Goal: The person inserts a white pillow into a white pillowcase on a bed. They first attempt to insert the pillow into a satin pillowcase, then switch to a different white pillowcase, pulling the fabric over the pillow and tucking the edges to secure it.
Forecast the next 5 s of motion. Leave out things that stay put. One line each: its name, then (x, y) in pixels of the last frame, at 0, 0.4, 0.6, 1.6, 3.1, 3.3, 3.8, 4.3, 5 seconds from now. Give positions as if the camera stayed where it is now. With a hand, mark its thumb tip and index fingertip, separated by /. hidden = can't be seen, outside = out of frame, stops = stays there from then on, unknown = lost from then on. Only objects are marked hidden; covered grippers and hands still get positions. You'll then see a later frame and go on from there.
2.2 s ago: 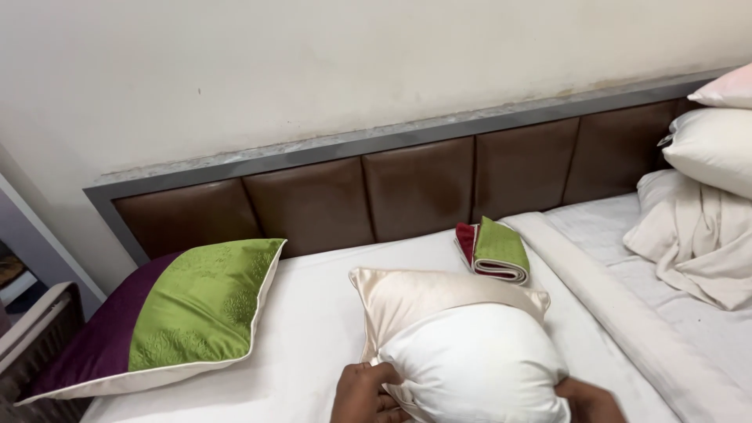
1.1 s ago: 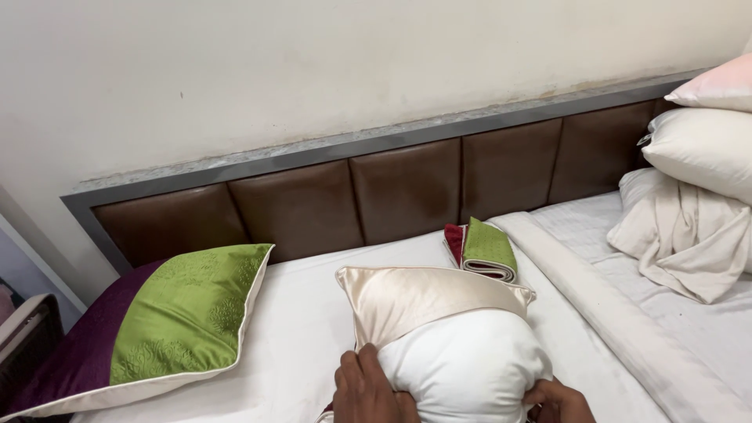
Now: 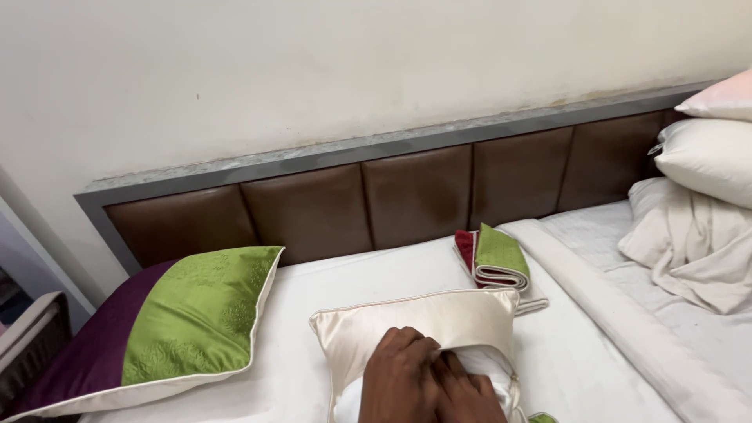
white pillow insert: (429, 382) (424, 364) (434, 364) (447, 369) (432, 352) (440, 349) (464, 341) (490, 332) (487, 339)
cream satin pillowcase: (417, 335) (417, 324) (420, 322) (413, 343) (425, 362) (435, 370) (443, 377) (452, 354) (454, 363)
left hand: (425, 361)/(434, 352) (413, 371)/(423, 359) (416, 391)/(414, 377) unknown
right hand: (435, 398)/(429, 361) (431, 354)/(434, 353) (466, 370)/(465, 345) outside/(470, 403) (479, 370)/(471, 353) (472, 382)/(474, 385) (512, 408)/(508, 392) (546, 348)/(536, 332) (533, 352)/(516, 324)

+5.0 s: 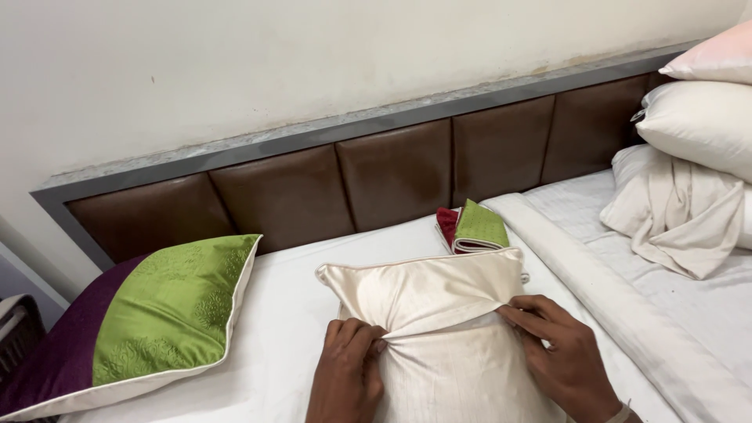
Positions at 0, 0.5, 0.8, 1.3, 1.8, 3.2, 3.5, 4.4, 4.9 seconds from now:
white pillow insert: (470, 322) (457, 322) (449, 322) (437, 322) (446, 325) (443, 327) (442, 332) (437, 343) (418, 340)
cream satin pillowcase: (437, 347) (429, 351) (430, 351) (427, 352) (434, 349) (421, 353) (421, 354) (424, 356) (428, 349)
left hand: (376, 351)/(384, 337) (368, 340)/(371, 326) (377, 350)/(385, 324) (373, 365)/(389, 314) (367, 358)/(384, 331) (362, 345)/(361, 342) (360, 367)/(363, 361) (343, 354)/(341, 344) (338, 332)/(340, 331)
right hand: (517, 332)/(499, 305) (491, 336)/(467, 307) (491, 337)/(468, 307) (488, 339)/(485, 305) (513, 338)/(503, 297) (499, 338)/(494, 322) (490, 338)/(481, 319) (443, 411)/(426, 377) (443, 400)/(427, 368)

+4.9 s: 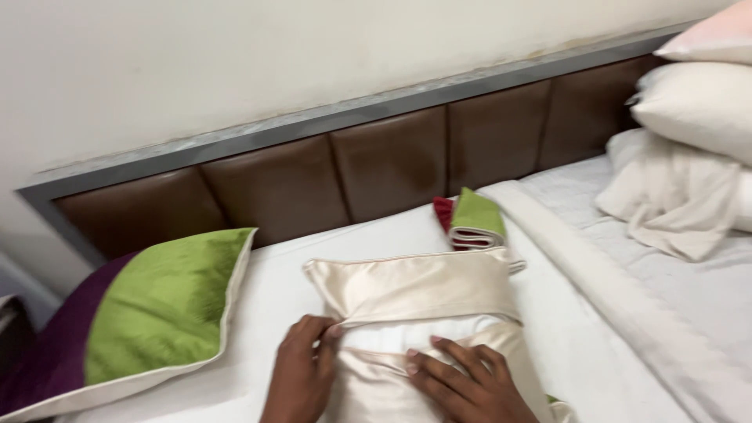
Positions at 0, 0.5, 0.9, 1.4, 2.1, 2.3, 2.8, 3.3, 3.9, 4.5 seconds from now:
white pillow insert: (414, 335) (421, 323) (422, 325) (427, 319) (401, 330) hidden hidden hidden hidden hidden
cream satin pillowcase: (423, 343) (419, 343) (418, 345) (418, 346) (404, 346) (398, 343) (414, 347) (434, 372) (456, 350) (442, 361)
left hand: (332, 329)/(334, 328) (333, 337)/(327, 333) (333, 335)/(327, 331) (343, 336)/(338, 331) (401, 344)/(386, 309) (383, 324)/(373, 297) (384, 316)/(379, 310) (398, 355)/(388, 339) (388, 340)/(390, 340) (394, 308)/(391, 306)
right hand: (439, 394)/(422, 363) (513, 320)/(510, 310) (514, 309)/(510, 313) (515, 318)/(515, 325) (407, 343)/(412, 305) (389, 322)/(396, 291) (459, 306)/(459, 300) (532, 322)/(528, 309) (521, 290)/(522, 288) (446, 366)/(436, 324)

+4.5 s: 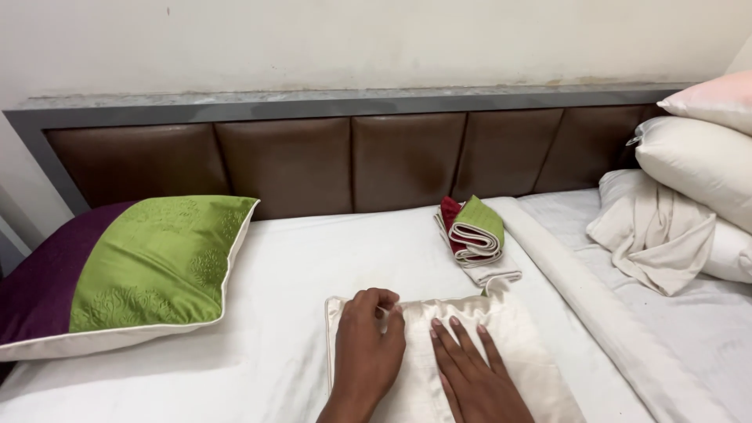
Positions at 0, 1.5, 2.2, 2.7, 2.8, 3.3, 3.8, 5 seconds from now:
cream satin pillowcase: (441, 370) (436, 374) (427, 377) (425, 387) (425, 387) (423, 384) (418, 380) (433, 374)
left hand: (401, 313)/(396, 311) (378, 306)/(381, 325) (368, 312)/(372, 310) (369, 340)/(375, 331) (370, 337)/(373, 329) (369, 329)/(374, 326) (369, 323)/(386, 307) (396, 306)/(403, 304)
right hand: (440, 376)/(435, 333) (396, 322)/(395, 323) (385, 331)/(384, 324) (378, 335)/(380, 333) (378, 332)/(380, 330) (387, 341)/(384, 338) (395, 310)/(397, 306) (410, 313)/(411, 310)

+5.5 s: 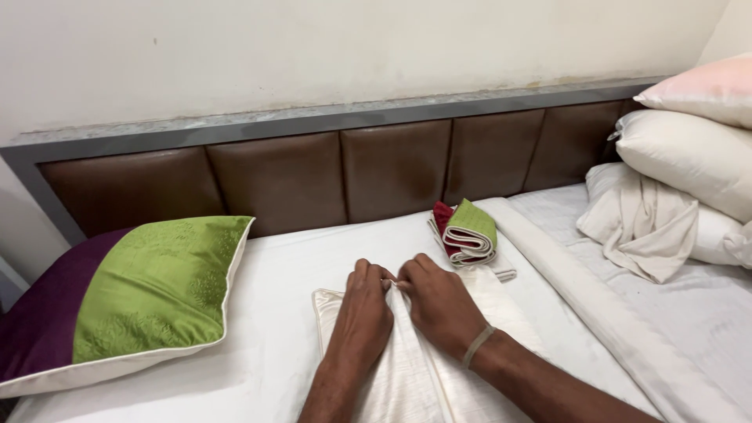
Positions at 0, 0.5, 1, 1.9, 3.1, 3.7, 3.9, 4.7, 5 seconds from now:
cream satin pillowcase: (429, 358) (425, 360) (429, 368) (432, 380) (426, 367) (424, 359) stops
left hand: (383, 289)/(392, 286) (373, 293)/(383, 284) (375, 335)/(414, 297) (430, 371)/(408, 345) (396, 318)/(395, 327) (396, 312)/(395, 321) (396, 314)/(396, 324) (373, 309)/(380, 286) (373, 328)/(402, 287)
right hand: (401, 285)/(405, 287) (405, 304)/(407, 302) (433, 334)/(426, 306) (428, 390)/(420, 340) (441, 383)/(424, 344) (403, 301)/(401, 286) (401, 292)/(400, 285) (401, 298)/(402, 295) (405, 303)/(406, 298)

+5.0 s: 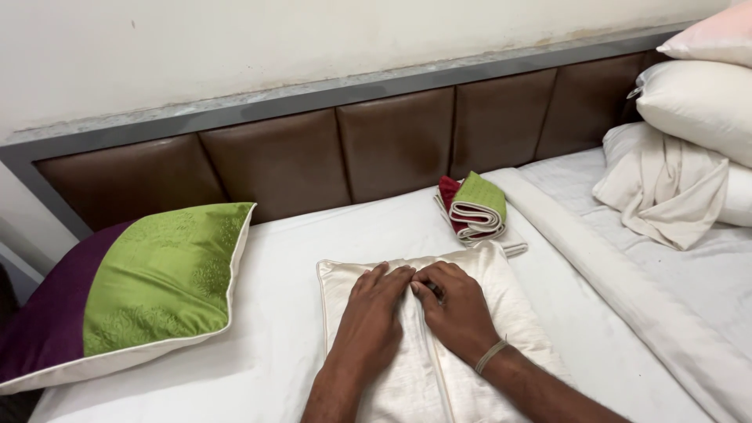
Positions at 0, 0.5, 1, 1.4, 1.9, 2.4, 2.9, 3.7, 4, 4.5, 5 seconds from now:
left hand: (384, 311)/(412, 269) (381, 301)/(401, 264) (391, 282)/(402, 277) (395, 305)/(415, 293) (425, 325)/(407, 336) (412, 305)/(392, 312) (420, 308)/(407, 313) (414, 314)/(402, 310) (414, 333)/(402, 310) (416, 302)/(397, 287) (423, 287)/(415, 302)
right hand: (416, 285)/(417, 280) (412, 286)/(417, 284) (428, 325)/(426, 315) (438, 324)/(440, 317) (423, 287)/(425, 287) (441, 305)/(434, 289) (427, 391)/(412, 345) (450, 406)/(445, 405) (445, 380)/(453, 336) (449, 290)/(447, 282) (426, 287)/(424, 275)

